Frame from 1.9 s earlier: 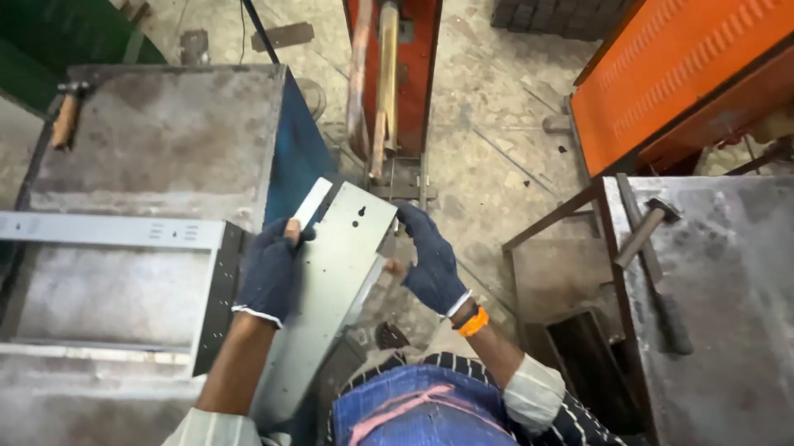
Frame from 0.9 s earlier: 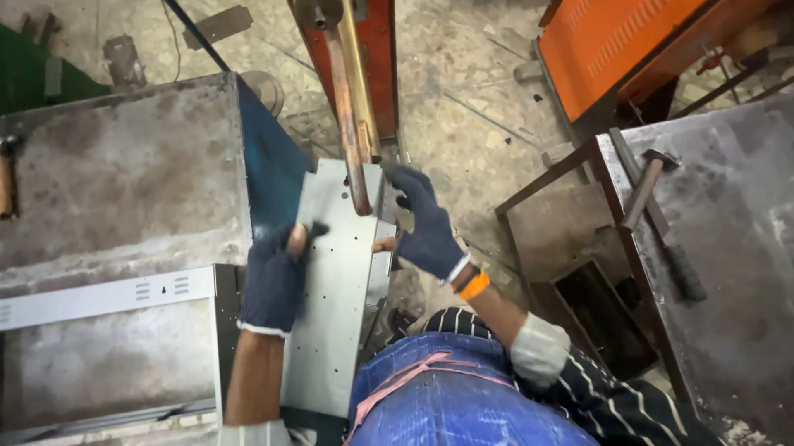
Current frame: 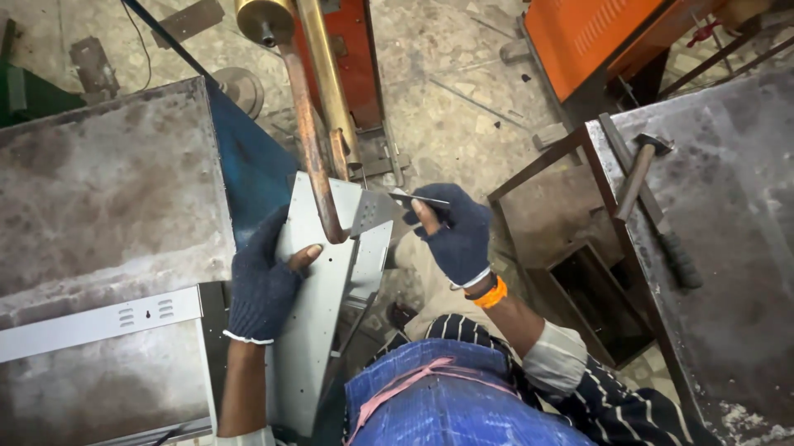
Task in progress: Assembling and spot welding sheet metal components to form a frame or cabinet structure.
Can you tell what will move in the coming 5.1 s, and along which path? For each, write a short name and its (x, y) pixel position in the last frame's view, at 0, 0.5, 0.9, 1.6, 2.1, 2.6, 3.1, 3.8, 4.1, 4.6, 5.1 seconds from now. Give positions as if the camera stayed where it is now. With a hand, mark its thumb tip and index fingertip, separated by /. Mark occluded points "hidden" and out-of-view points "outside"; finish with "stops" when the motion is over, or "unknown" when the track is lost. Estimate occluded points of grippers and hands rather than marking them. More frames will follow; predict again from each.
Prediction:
grey sheet metal frame: (318, 297) (326, 294) (326, 293) (325, 305) (322, 303) (316, 319) (313, 334) (312, 325) (312, 325) (312, 325) (316, 303)
small flat metal strip: (419, 198) (397, 189) (397, 199) (360, 189) (377, 186) (367, 204) hidden hidden hidden hidden hidden
left hand: (320, 246)/(294, 207) (325, 247)/(298, 209) (327, 248)/(300, 210) (326, 255)/(302, 217) (322, 249)/(301, 208) (315, 270)/(292, 229) (316, 278)/(291, 238) (314, 271)/(290, 234) (311, 270)/(289, 234) (313, 272)/(291, 234) (312, 242)/(289, 205)
right hand: (418, 203)/(418, 197) (401, 195)/(391, 181) (400, 204)/(393, 192) (370, 193)/(355, 181) (371, 190)/(364, 181) (359, 208)/(352, 198) (346, 267)/(345, 207) (333, 252)/(351, 200) (335, 250)/(349, 200) (333, 255)/(351, 203) (338, 235)/(356, 184)

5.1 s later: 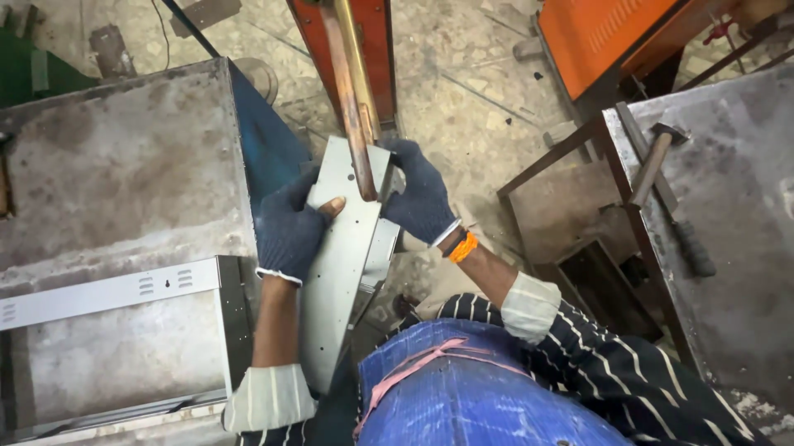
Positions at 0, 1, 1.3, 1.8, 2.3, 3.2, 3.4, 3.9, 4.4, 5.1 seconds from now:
grey sheet metal frame: (340, 260) (308, 251) (323, 257) (383, 289) (621, 364) outside outside outside hidden outside
small flat metal strip: hidden hidden hidden (437, 210) (566, 241) (749, 261) (756, 218) outside outside outside
left hand: (339, 200)/(318, 164) (307, 177)/(286, 161) (309, 185)/(303, 191) (351, 226)/(346, 233) (544, 265)/(531, 266) (749, 281)/(713, 297) (749, 239)/(714, 256) outside/(761, 119) outside outside/(793, 143)
right hand: (363, 197)/(384, 146) (390, 237)/(378, 186) (394, 218)/(397, 176) (455, 219)/(452, 209) (645, 271)/(641, 249) (744, 373)/(721, 343) (681, 338)/(691, 330) outside outside outside

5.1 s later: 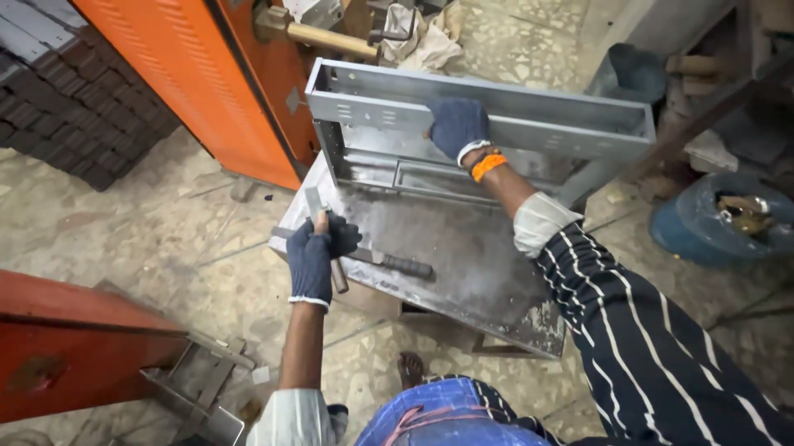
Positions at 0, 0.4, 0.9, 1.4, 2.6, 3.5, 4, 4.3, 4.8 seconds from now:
grey sheet metal frame: (471, 142) (497, 120) (505, 117) (356, 238) stops
grey sheet metal frame: hidden hidden hidden hidden outside outside outside (320, 390) (318, 382)
small flat metal strip: (314, 203) (310, 216) (302, 231) (252, 311) hidden outside outside outside outside
left hand: (322, 213)/(343, 222) (316, 226)/(335, 234) (308, 240)/(326, 242) (263, 315)/(274, 308) outside outside outside outside outside
right hand: (424, 133)/(430, 112) (454, 89)/(456, 72) (447, 86)/(462, 68) (302, 280)/(290, 275) outside outside outside outside outside

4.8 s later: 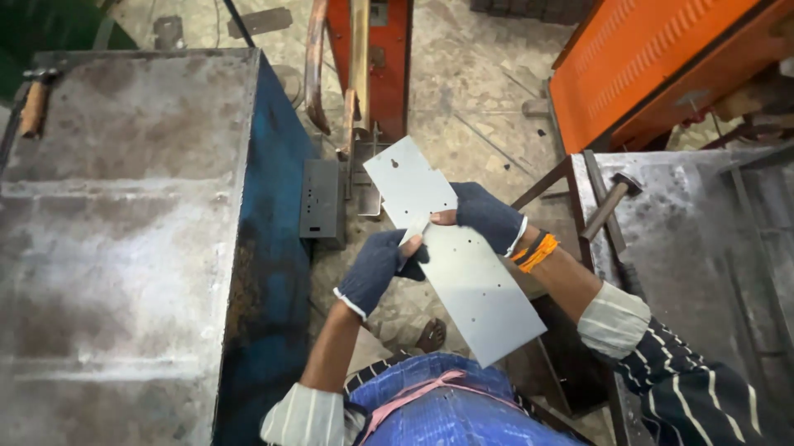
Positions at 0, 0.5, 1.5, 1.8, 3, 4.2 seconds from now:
grey sheet metal frame: (453, 254) (411, 237) (366, 192) (367, 192) (363, 192) (362, 187)
small flat metal strip: (416, 229) (350, 226) (324, 169) (298, 131) hidden hidden
left hand: (417, 237)/(420, 258) (356, 235)/(363, 254) (321, 181)/(340, 192) (291, 145)/(295, 130) (305, 112)/(315, 104) (320, 104)/(327, 106)
right hand: (434, 217)/(425, 206) (390, 199)/(375, 190) (348, 192)/(361, 120) (348, 190)/(358, 118) (350, 190)/(355, 118) (339, 167)/(346, 99)

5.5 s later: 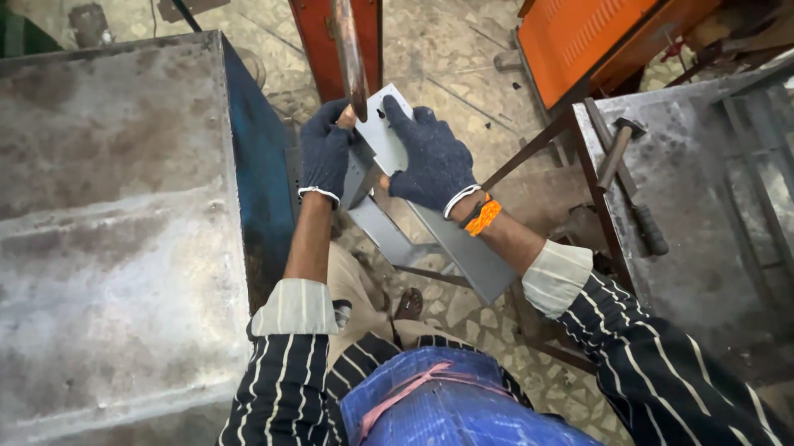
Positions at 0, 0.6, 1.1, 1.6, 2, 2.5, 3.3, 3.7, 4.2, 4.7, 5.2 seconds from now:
grey sheet metal frame: (416, 204) (421, 195) (422, 194) (429, 201) (429, 201) (428, 203) (428, 202) (427, 202) (427, 190) (456, 170) (466, 162)
small flat metal strip: hidden (359, 149) (362, 145) (362, 143) (365, 148) (364, 148) (364, 148) (361, 141) (357, 129) (378, 147) (388, 154)
left hand: (353, 109)/(357, 107) (382, 164)/(348, 113) (373, 154)/(351, 112) (376, 144)/(351, 108) (380, 149)/(353, 115) (379, 152)/(354, 114) (381, 151)/(355, 114) (386, 141)/(356, 108) (387, 140)/(353, 102) (406, 149)/(363, 113) (406, 153)/(363, 125)
right hand: (386, 184)/(391, 98) (382, 177)/(382, 97) (387, 176)/(383, 95) (384, 175)/(391, 97) (387, 183)/(392, 102) (388, 183)/(393, 102) (388, 187)/(394, 102) (384, 179)/(393, 97) (380, 168)/(388, 85) (411, 168)/(397, 88) (421, 161)/(396, 94)

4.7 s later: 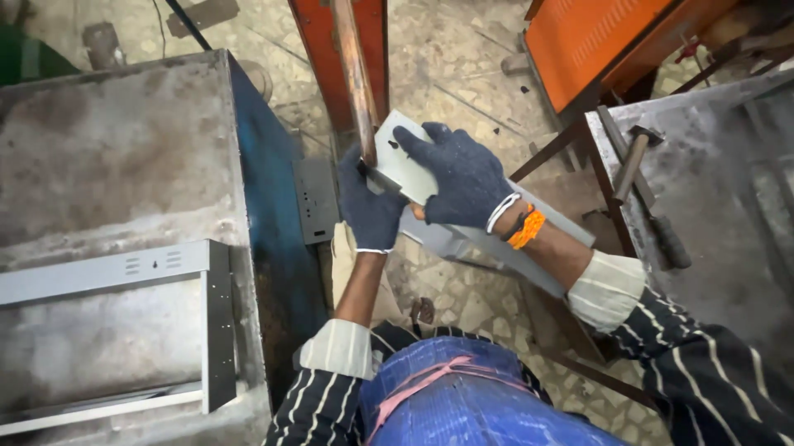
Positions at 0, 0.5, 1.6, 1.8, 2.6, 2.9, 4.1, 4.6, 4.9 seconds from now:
grey sheet metal frame: (465, 204) (475, 194) (466, 200) (467, 202) (445, 224) (448, 238) (519, 233) (481, 270) (398, 264)
small flat metal strip: (382, 180) (393, 184) (376, 169) (376, 166) (384, 162) (391, 178) (373, 197) (459, 199) (497, 190)
left hand: (411, 180)/(366, 145) (412, 182)/(366, 155) (412, 171)/(364, 144) (409, 168)/(361, 138) (409, 173)/(374, 133) (409, 187)/(384, 147) (356, 209)/(363, 218) (437, 212)/(431, 215) (479, 205)/(478, 197)
right hand: (418, 205)/(401, 125) (427, 196)/(400, 130) (417, 196)/(400, 119) (414, 200)/(399, 123) (412, 210)/(416, 129) (413, 220)/(427, 142) (560, 274)/(575, 161) (594, 230)/(627, 167) (475, 232)/(471, 220)

